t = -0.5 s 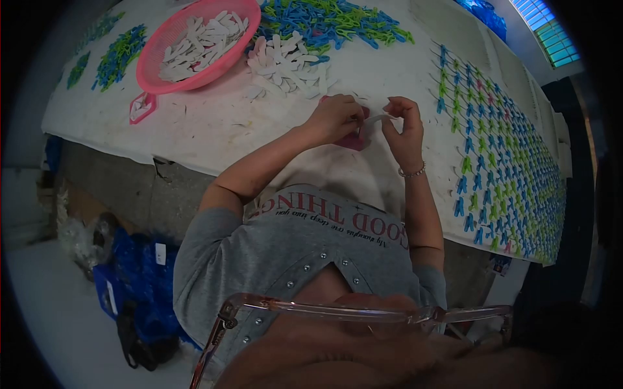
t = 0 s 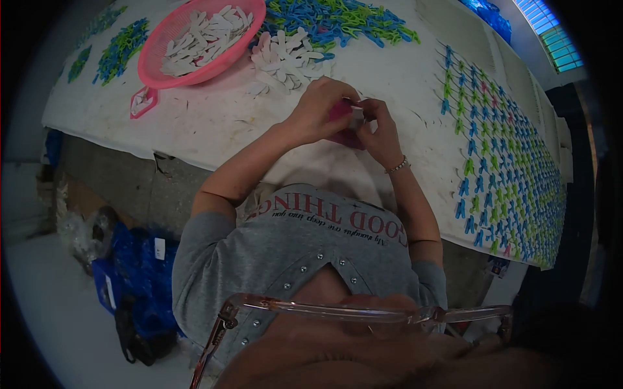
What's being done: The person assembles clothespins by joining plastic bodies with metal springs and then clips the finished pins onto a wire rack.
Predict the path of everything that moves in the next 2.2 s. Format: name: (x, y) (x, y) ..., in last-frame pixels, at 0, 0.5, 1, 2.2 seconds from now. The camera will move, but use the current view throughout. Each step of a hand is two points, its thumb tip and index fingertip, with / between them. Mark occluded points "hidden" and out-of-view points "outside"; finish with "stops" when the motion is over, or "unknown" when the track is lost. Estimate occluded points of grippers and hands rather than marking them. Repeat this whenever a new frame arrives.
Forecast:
white plastic strip: (357, 108) (366, 121) (377, 108) (348, 85)
left hand: (349, 116)/(353, 101) (347, 120)/(349, 108) (361, 115)/(359, 102) (342, 101)/(344, 83)
right hand: (362, 121)/(363, 104) (378, 131)/(379, 116) (403, 123)/(408, 102) (408, 99)/(412, 88)

